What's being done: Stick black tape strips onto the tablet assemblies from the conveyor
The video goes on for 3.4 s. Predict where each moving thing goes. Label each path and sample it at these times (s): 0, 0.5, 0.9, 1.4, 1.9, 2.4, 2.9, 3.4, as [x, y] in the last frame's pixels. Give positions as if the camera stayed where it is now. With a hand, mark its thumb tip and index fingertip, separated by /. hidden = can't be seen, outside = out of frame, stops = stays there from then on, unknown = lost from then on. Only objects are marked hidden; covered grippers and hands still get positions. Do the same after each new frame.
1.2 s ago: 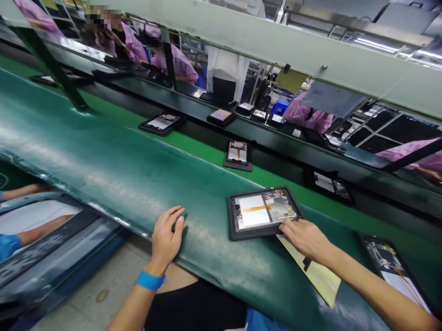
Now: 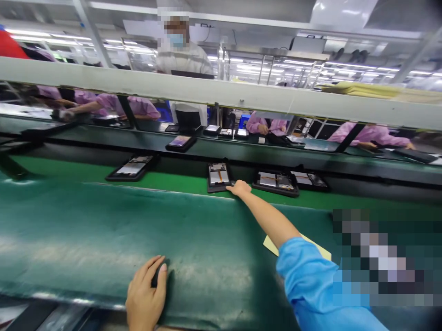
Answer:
open tablet assembly in black tray: [220, 177] [217, 176] [219, 182] [209, 225] [215, 268] [224, 284] [228, 281] [232, 277]
thin grey tweezers: hidden hidden hidden [217, 249] [217, 277] [216, 316] hidden hidden
left hand: [164, 267]/[165, 259] [165, 266]/[164, 259] [165, 267]/[164, 260] [174, 251]/[178, 247] [178, 270]/[181, 263] [174, 277]/[173, 267] [175, 302]/[179, 302] [189, 297]/[189, 302]
right hand: [230, 186]/[235, 185] [226, 185]/[229, 186] [227, 187]/[227, 189] [203, 255]/[212, 258] outside outside [208, 311]/[197, 304] [208, 314]/[201, 292]

